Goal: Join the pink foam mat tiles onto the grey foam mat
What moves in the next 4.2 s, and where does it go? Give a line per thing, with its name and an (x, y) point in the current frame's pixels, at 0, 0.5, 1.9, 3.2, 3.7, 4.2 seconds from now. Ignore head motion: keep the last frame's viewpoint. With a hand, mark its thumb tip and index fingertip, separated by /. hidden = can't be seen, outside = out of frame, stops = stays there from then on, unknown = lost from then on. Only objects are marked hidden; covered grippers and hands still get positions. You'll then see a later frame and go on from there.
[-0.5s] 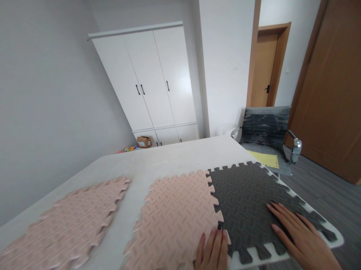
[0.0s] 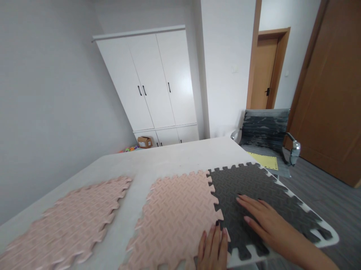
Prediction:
pink foam mat tile: (76, 215) (76, 215) (76, 215) hidden hidden (156, 174)
left hand: (228, 254)/(225, 232) (221, 246)/(225, 233) (220, 246)/(224, 231) unknown
right hand: (247, 221)/(238, 204) (223, 227)/(213, 214) (206, 194)/(204, 182) (209, 181)/(205, 176) (210, 184)/(205, 177) (223, 155)/(210, 161)

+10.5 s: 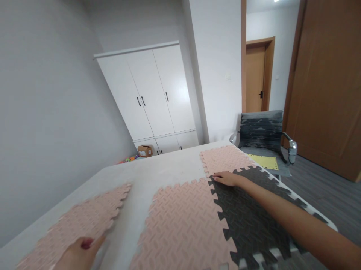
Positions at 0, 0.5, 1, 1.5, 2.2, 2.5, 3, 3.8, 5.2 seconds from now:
pink foam mat tile: (157, 176) (180, 160) (185, 167) stops
right hand: (214, 179)/(212, 178) (218, 183)/(212, 177) (212, 178)/(209, 171) (209, 179)/(204, 172) (209, 178)/(205, 173) (209, 179)/(205, 173) (209, 180)/(203, 173) (208, 180)/(201, 177) (242, 156)/(240, 154)

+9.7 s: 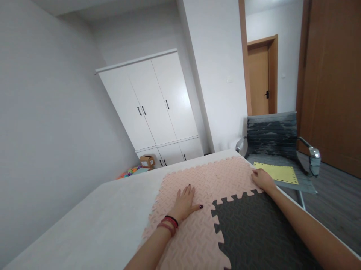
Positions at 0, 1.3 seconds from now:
left hand: (202, 207)/(195, 189) (167, 212)/(162, 197)

